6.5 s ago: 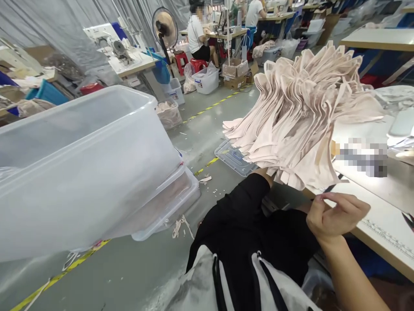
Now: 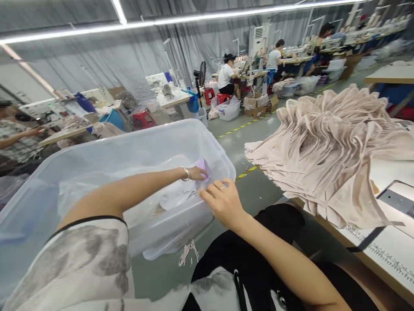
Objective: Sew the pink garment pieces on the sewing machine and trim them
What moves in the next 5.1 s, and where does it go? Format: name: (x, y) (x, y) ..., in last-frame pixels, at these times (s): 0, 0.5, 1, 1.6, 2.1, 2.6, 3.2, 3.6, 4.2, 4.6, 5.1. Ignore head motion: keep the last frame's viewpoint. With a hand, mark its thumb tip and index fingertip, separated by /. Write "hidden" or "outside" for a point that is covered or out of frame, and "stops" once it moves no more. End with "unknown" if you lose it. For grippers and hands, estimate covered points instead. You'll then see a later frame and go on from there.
stack of pink garment pieces: (327, 151) (327, 151) (327, 151) (327, 151) (329, 130) (323, 125) (328, 126) stops
purple paper ticket: (202, 169) hidden hidden outside outside outside (413, 222) outside (384, 208) (389, 191) (394, 207)
large translucent plastic bin: (129, 186) (118, 187) (210, 171) hidden hidden hidden hidden hidden hidden hidden hidden
right hand: (207, 190)/(201, 193) (177, 151)/(172, 148) (340, 200)/(321, 190) outside/(410, 259) (387, 258)/(396, 255) (400, 261)/(380, 236) (389, 263)/(383, 245) outside outside outside outside

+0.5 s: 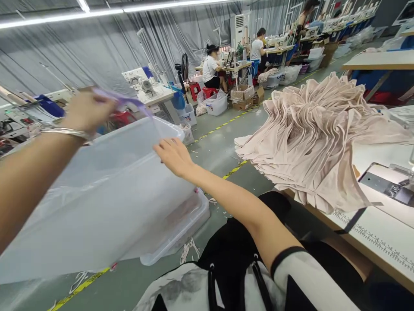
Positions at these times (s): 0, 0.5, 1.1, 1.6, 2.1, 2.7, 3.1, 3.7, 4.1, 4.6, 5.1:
stack of pink garment pieces: (314, 138) (314, 138) (314, 138) (316, 121) (310, 115) (314, 116) stops
purple paper ticket: hidden hidden outside outside outside (394, 204) (411, 211) (369, 193) (374, 177) (378, 192) outside
large translucent plastic bin: (97, 203) (200, 174) hidden hidden hidden hidden hidden hidden hidden hidden hidden
right hand: (164, 153)/(158, 151) (329, 190)/(311, 181) (396, 251)/(391, 236) (371, 236)/(378, 232) (382, 238)/(364, 216) (373, 241)/(367, 225) (410, 257)/outside outside outside outside outside

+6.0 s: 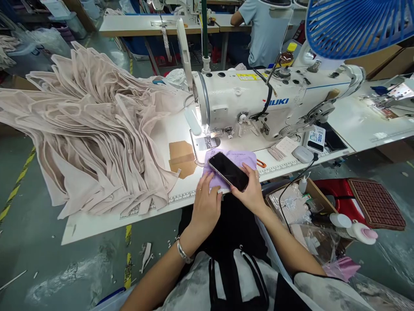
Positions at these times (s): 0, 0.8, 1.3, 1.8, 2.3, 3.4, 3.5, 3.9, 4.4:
black smartphone: (228, 171) (208, 177) (210, 177) (211, 177) (210, 178) (213, 181) stops
left hand: (219, 192)/(222, 184) (193, 169)/(211, 165) (197, 169)/(212, 167) (196, 171)/(211, 166) (196, 172)/(209, 165) (194, 170)/(212, 167) (195, 170)/(214, 169) (199, 172)/(217, 173) (197, 173)/(216, 172)
right hand: (231, 185)/(241, 163) (218, 197)/(225, 172) (222, 190)/(225, 171) (218, 198)/(213, 182) (215, 193)/(211, 168) (229, 179)/(219, 175) (230, 179)/(219, 176) (229, 184)/(223, 174) (227, 194)/(216, 181)

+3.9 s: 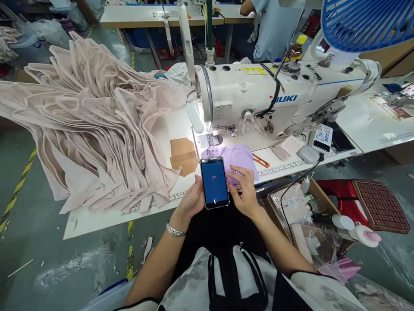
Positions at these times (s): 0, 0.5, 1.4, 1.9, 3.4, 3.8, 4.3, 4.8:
black smartphone: (214, 182) (214, 183) (215, 183) (215, 183) (214, 200) stops
left hand: (200, 170)/(218, 171) (199, 172)/(218, 171) (200, 171)/(217, 171) (199, 172)/(217, 171) (192, 182)/(219, 180) (194, 180)/(217, 177) (195, 179)/(217, 174) (195, 181)/(220, 179)
right hand: (231, 183)/(225, 173) (228, 194)/(218, 181) (230, 193)/(220, 179) (230, 193)/(220, 179) (231, 181)/(226, 171) (230, 181)/(226, 171) (230, 181)/(225, 170) (223, 176)/(214, 169)

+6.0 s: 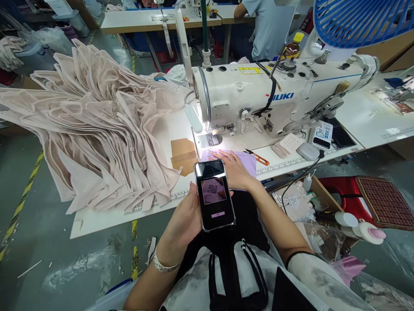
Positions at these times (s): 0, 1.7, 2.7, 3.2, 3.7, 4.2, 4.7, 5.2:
purple paper ticket: (231, 163) (219, 164) (218, 162) (209, 163) stops
black smartphone: (214, 194) (177, 197) (177, 197) (196, 175) stops
left hand: (197, 178)/(220, 177) (142, 176)/(189, 169) (144, 180)/(184, 170) (183, 163)/(199, 161) (185, 166)/(196, 163) (184, 166)/(197, 163) (183, 165)/(198, 162) (182, 165)/(197, 160)
right hand: (218, 177)/(209, 161) (192, 182)/(188, 173) (197, 182)/(192, 162) (211, 161)/(205, 161) (204, 167)/(204, 168) (204, 170)/(204, 168) (206, 172)/(204, 160) (200, 187)/(205, 158)

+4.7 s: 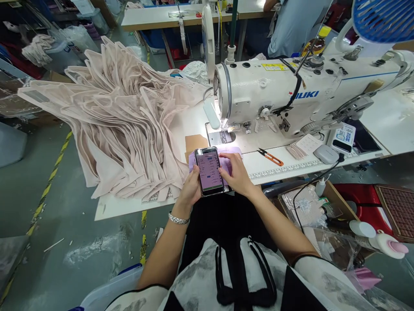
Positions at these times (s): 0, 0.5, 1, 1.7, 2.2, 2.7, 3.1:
right hand: (219, 168)/(218, 156) (213, 183)/(219, 154) (214, 189)/(210, 174) (215, 187)/(213, 166) (213, 185)/(215, 161) (209, 192)/(206, 170) (212, 189)/(212, 163)

